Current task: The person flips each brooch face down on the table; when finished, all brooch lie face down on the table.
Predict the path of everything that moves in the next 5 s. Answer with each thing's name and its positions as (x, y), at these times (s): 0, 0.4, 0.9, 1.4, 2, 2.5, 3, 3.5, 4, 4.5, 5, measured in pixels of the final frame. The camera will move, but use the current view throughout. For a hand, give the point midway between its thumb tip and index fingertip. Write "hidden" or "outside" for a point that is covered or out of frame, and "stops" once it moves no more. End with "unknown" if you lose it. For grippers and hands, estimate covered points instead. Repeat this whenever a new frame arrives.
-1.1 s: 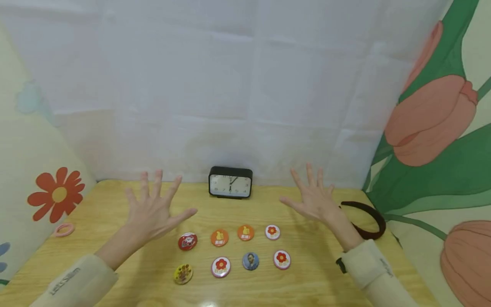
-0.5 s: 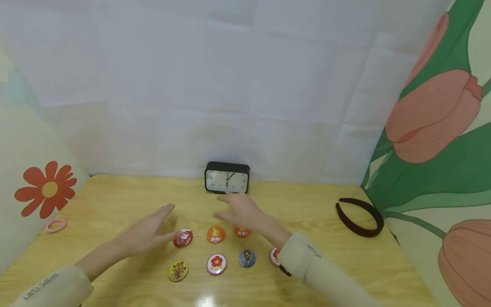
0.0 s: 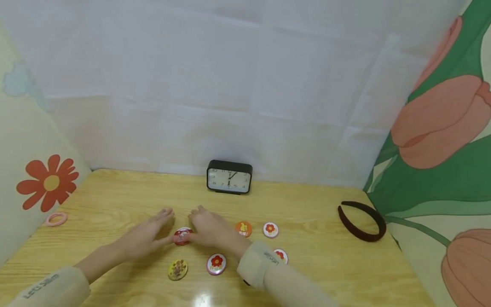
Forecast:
red round brooch with white figure: (183, 236) (182, 235) (182, 232) (182, 233) (182, 227) (183, 210) (182, 203) stops
left hand: (162, 224) (164, 227) (167, 230) (167, 232) (168, 224) (166, 208) (164, 201) (164, 197) (166, 195) (165, 197) (165, 199)
right hand: (171, 228) (168, 232) (170, 233) (170, 230) (170, 224) (172, 208) (171, 201) stops

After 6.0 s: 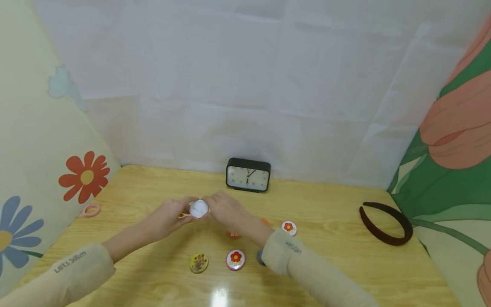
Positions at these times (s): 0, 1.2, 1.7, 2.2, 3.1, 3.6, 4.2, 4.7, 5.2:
red round brooch with white figure: (199, 209) (194, 226) (195, 226) hidden hidden hidden hidden hidden (196, 226)
orange round brooch: (235, 233) (235, 233) (235, 233) (235, 233) (235, 226) (236, 227) (235, 225) (232, 213) (231, 206)
left hand: (184, 209) (182, 223) (187, 221) (208, 211) (209, 226) (211, 224) (213, 223) (216, 213) (214, 208)
right hand: (189, 207) (185, 224) (192, 218) (212, 212) (218, 222) (222, 226) (221, 222) (218, 212) (216, 205)

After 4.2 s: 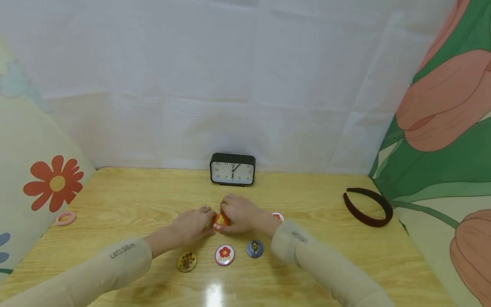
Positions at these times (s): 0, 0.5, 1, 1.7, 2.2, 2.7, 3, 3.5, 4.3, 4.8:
orange round brooch: (221, 222) (218, 210) (216, 202) (213, 194) (213, 190) (214, 186) (215, 188) (215, 189) (215, 197) (212, 200)
left hand: (199, 222) (201, 211) (199, 206) (197, 196) (198, 190) (198, 191) (199, 186) (200, 191) (199, 193) (196, 201)
right hand: (207, 219) (204, 210) (201, 203) (198, 194) (198, 189) (200, 187) (201, 185) (200, 186) (200, 192) (197, 196)

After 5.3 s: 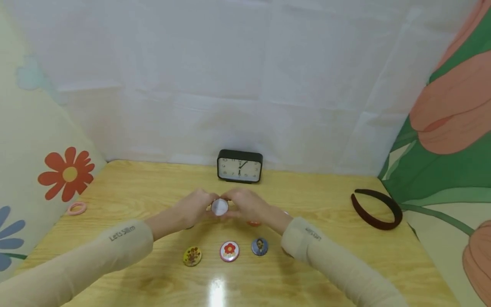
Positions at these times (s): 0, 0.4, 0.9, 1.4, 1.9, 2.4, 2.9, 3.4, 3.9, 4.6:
orange round brooch: (255, 223) (255, 223) (255, 223) (255, 223) (255, 223) (255, 218) (254, 216) (254, 215) (253, 198) (253, 173)
left hand: (204, 210) (204, 215) (205, 218) (213, 206) (232, 208) (235, 218) (237, 215) (238, 213) (237, 197) (240, 173)
right hand: (206, 207) (208, 212) (208, 216) (216, 211) (236, 208) (242, 214) (240, 213) (239, 212) (239, 197) (240, 173)

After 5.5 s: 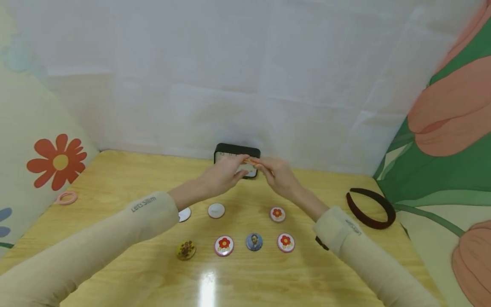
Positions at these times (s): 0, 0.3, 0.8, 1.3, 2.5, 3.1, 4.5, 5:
orange round brooch: (251, 161) (250, 171) (251, 176) (251, 178) (246, 203) (245, 206) stops
left hand: (234, 164) (235, 168) (239, 177) (236, 178) (229, 203) (227, 205) (252, 215) (254, 213)
right hand: (237, 164) (238, 168) (237, 169) (238, 171) (233, 202) (231, 206) (260, 210) (258, 210)

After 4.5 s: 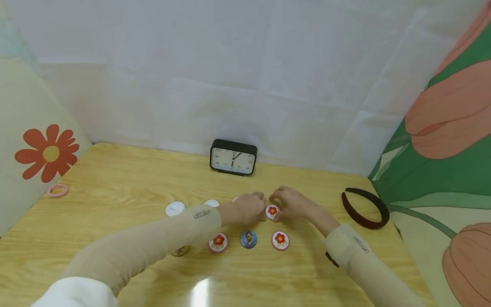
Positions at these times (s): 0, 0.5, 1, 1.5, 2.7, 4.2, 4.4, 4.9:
white brooch with red flower: (272, 211) (270, 208) (271, 209) (273, 195) (279, 154) (275, 187) (272, 198) (270, 206)
left hand: (248, 212) (249, 210) (252, 211) (254, 196) (261, 157) (255, 188) (252, 193) (243, 196)
right hand: (255, 208) (254, 208) (256, 207) (256, 194) (265, 153) (259, 189) (257, 196) (254, 204)

